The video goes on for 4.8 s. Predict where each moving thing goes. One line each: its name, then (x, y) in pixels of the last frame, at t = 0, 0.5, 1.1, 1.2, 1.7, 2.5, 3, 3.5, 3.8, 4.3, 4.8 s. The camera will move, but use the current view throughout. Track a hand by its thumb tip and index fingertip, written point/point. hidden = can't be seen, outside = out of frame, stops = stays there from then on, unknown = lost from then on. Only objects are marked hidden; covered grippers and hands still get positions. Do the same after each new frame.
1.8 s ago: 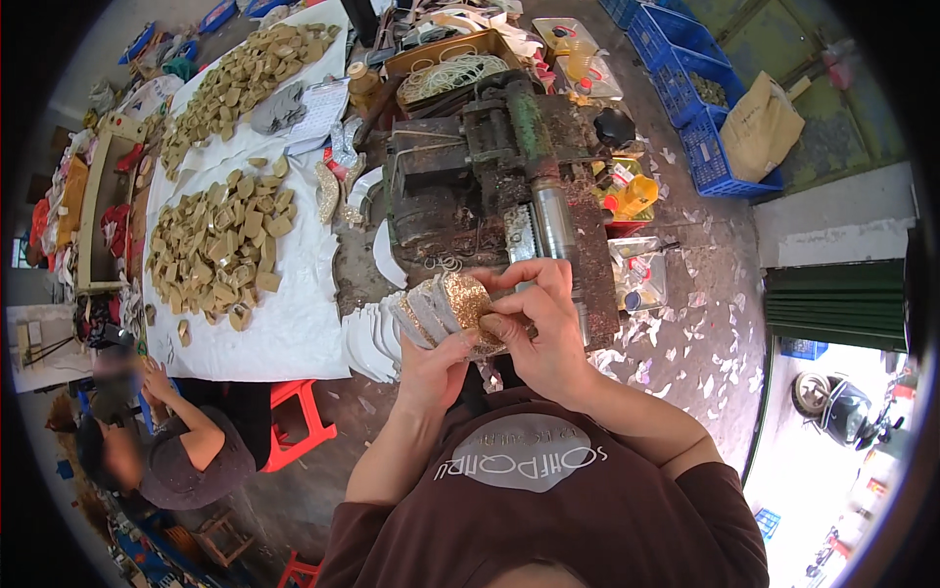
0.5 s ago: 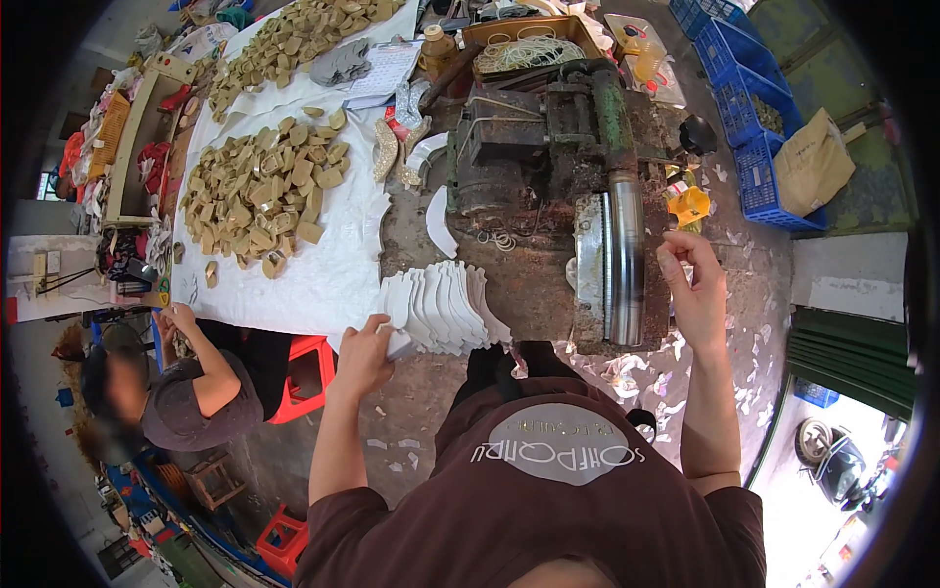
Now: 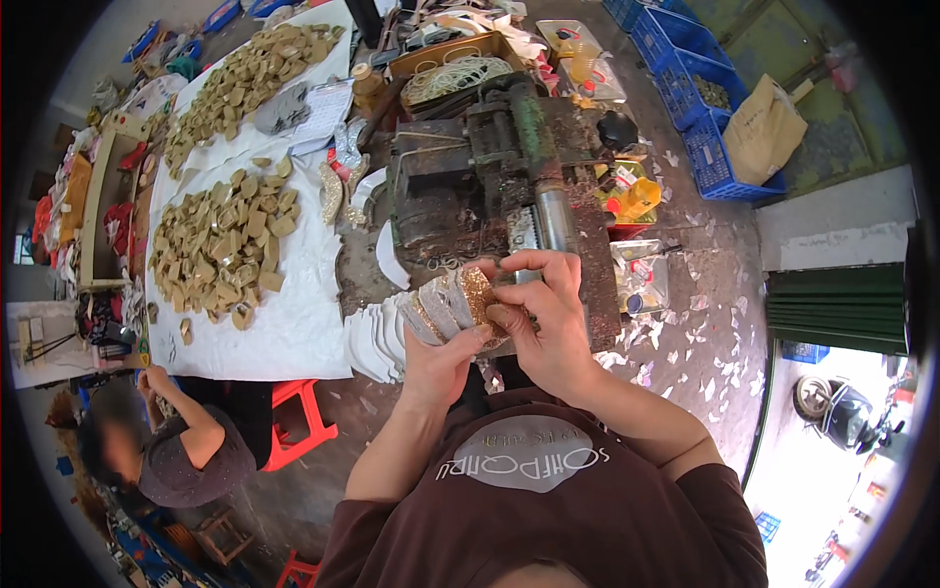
stack of gold glitter pieces with white backs: (444, 306) (496, 314) (342, 340) (348, 366) (396, 322) (520, 318) (340, 342) (367, 328) (439, 311) (509, 321) (364, 328)
curved gold glitter piece: (477, 295) (601, 263) (359, 343) (363, 346) hidden hidden hidden hidden hidden hidden hidden
curved gold glitter piece: hidden hidden hidden hidden (450, 324) (595, 283) (362, 339) hidden hidden hidden hidden
curved gold glitter piece: hidden hidden hidden hidden hidden hidden hidden hidden (471, 303) (602, 270) (400, 297)
left hand: (487, 334)/(474, 272) (495, 331)/(495, 278) (346, 355)/(335, 323) (346, 378)/(343, 352) (424, 344)/(412, 286) (511, 335)/(517, 285) (348, 356)/(339, 324) (399, 353)/(384, 302) (481, 334)/(463, 273) (502, 338)/(510, 284) (376, 347)/(368, 308)
right hand: (492, 311)/(497, 294) (616, 258)/(618, 257) (601, 249)/(603, 234) (599, 248)/(601, 233) (494, 324)/(491, 303) (601, 265)/(600, 264) (596, 250)/(600, 239) (523, 299)/(524, 279) (487, 317)/(491, 300) (618, 265)/(619, 265) (601, 254)/(603, 240)

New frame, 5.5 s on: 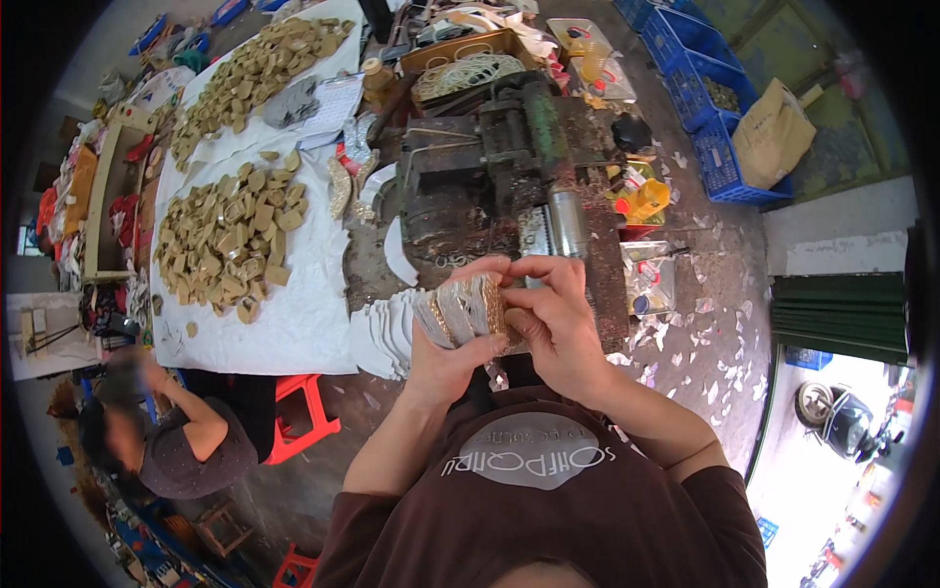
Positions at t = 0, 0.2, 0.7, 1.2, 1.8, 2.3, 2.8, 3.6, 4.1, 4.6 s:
stack of gold glitter pieces with white backs: (460, 310) (481, 303) (541, 313) (358, 341) (440, 320) (472, 289) (466, 316) (431, 315) (452, 284) (492, 314)
curved gold glitter piece: (496, 306) (524, 294) (606, 284) (370, 332) hidden hidden hidden hidden hidden hidden
curved gold glitter piece: hidden hidden hidden hidden (484, 315) (624, 249) (525, 302) hidden hidden hidden
curved gold glitter piece: hidden hidden hidden hidden hidden hidden hidden (488, 323) (613, 248) (540, 298)
left hand: (503, 336)/(488, 268) (523, 324)/(503, 271) (529, 338)/(542, 281) (366, 359)/(358, 327) (479, 347)/(471, 285) (491, 311)/(486, 267) (468, 335)/(464, 294) (470, 343)/(463, 284) (478, 307)/(468, 269) (485, 336)/(484, 292)
right hand: (509, 316)/(509, 297) (541, 302)/(544, 294) (615, 269)/(610, 265) (617, 254)/(618, 238) (502, 324)/(497, 307) (641, 256)/(639, 250) (609, 262)/(611, 253) (516, 328)/(513, 306) (633, 260)/(633, 256) (610, 261)/(613, 252)

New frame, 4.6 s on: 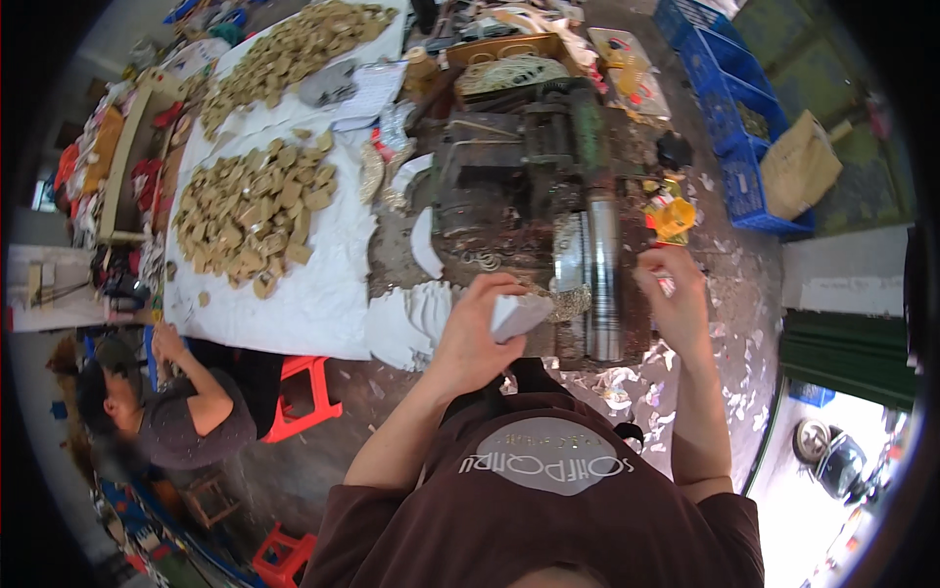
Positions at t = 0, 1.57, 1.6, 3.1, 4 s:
stack of gold glitter pieces with white backs: (519, 315) (566, 325) (565, 323) (484, 293) (426, 355)
curved gold glitter piece: hidden hidden hidden (644, 271) (395, 318)
left hand: (509, 336)/(512, 291) (553, 342)/(567, 290) (551, 341)/(564, 290) (505, 316)/(503, 278) (418, 373)/(429, 341)
right hand: (639, 274)/(642, 265) (635, 287)/(633, 279) (635, 284)/(634, 276) (669, 278)/(669, 275) (627, 276)/(631, 261)

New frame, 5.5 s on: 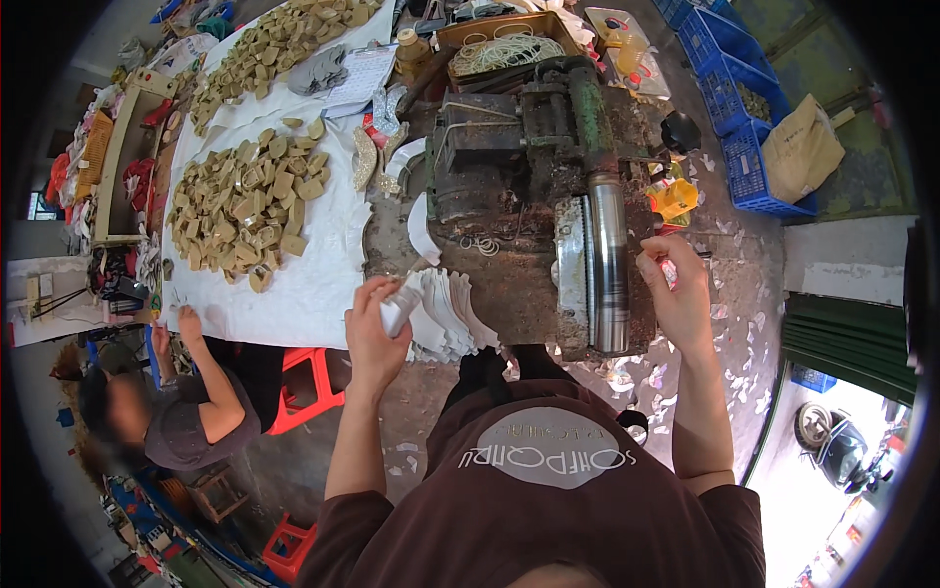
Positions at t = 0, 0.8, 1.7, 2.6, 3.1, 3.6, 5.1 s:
stack of gold glitter pieces with white backs: (398, 309) (503, 304) (439, 299) (501, 297) (566, 319) (406, 318) (541, 307)
curved gold glitter piece: hidden (539, 297) (493, 275) hidden hidden hidden hidden
curved gold glitter piece: hidden hidden hidden (538, 292) (634, 292) (419, 291) hidden
left hand: (409, 327)/(406, 290) (540, 328)/(533, 277) (447, 320)/(443, 283) (543, 326)/(529, 267) (552, 335)/(568, 281) (415, 331)/(415, 296) (531, 326)/(540, 279)
right hand: (640, 261)/(645, 247) (550, 316)/(561, 306) (641, 261)/(645, 252) (550, 313)/(558, 304) (644, 274)/(642, 271) (636, 264)/(641, 253) (636, 267)/(640, 255)

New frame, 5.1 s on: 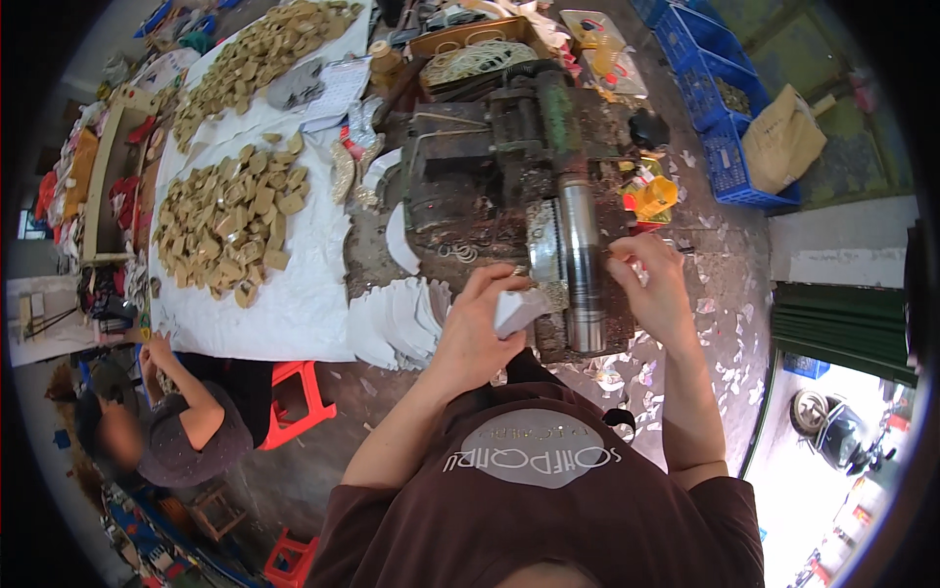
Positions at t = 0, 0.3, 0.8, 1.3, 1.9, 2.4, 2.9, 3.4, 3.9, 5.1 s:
stack of gold glitter pieces with white backs: (519, 310) (383, 327) (431, 311) (435, 284) (441, 301) (423, 338) (471, 303) (527, 315) (392, 305) (475, 292)
curved gold glitter piece: (552, 297) (403, 307) hidden hidden hidden hidden hidden hidden hidden hidden
curved gold glitter piece: hidden hidden (488, 323) (607, 257) (502, 287) hidden hidden hidden hidden hidden
curved gold glitter piece: hidden hidden hidden hidden hidden hidden (501, 295) (618, 276) (425, 272) hidden
left hand: (509, 330)/(515, 282) (392, 343)/(390, 308) (461, 337)/(458, 284) (472, 297)/(460, 262) (451, 322)/(445, 282) (424, 359)/(426, 322) (513, 329)/(504, 276) (519, 328)/(532, 279) (403, 320)/(396, 285) (498, 314)/(493, 270)
right hand: (611, 265)/(615, 254) (612, 263)/(616, 250) (529, 319)/(528, 298) (617, 266)/(624, 260) (616, 260)/(616, 244) (607, 262)/(610, 245) (516, 312)/(522, 298) (634, 269)/(629, 267) (615, 259)/(620, 250) (653, 261)/(651, 257)

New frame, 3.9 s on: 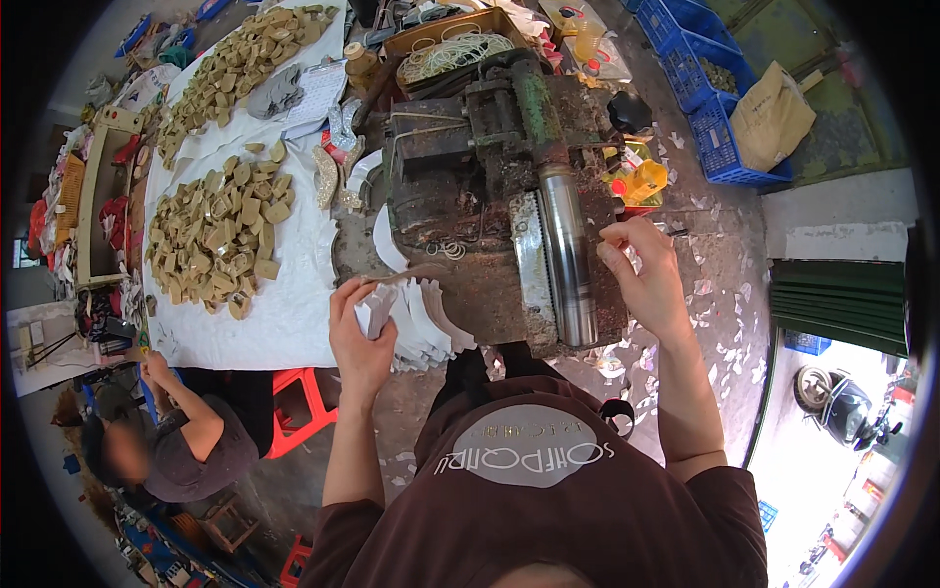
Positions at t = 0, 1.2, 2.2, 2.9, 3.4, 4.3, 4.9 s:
stack of gold glitter pieces with white backs: (380, 309) (461, 292) (406, 336) (440, 285) (480, 305) (444, 313) (483, 300)
curved gold glitter piece: hidden (623, 252) (394, 302) hidden hidden hidden hidden
curved gold glitter piece: hidden hidden hidden (617, 237) (529, 289) hidden hidden
curved gold glitter piece: hidden hidden hidden hidden hidden (476, 306) (614, 257)
left hand: (392, 324)/(383, 289) (486, 312)/(478, 268) (415, 355)/(414, 318) (472, 302)/(462, 269) (488, 323)/(483, 281) (491, 344)/(481, 279) (496, 320)/(490, 272)
right hand: (602, 249)/(607, 239) (642, 249)/(640, 245) (581, 268)/(585, 252) (630, 246)/(632, 240) (605, 249)/(605, 232) (488, 325)/(491, 307) (629, 252)/(627, 251)

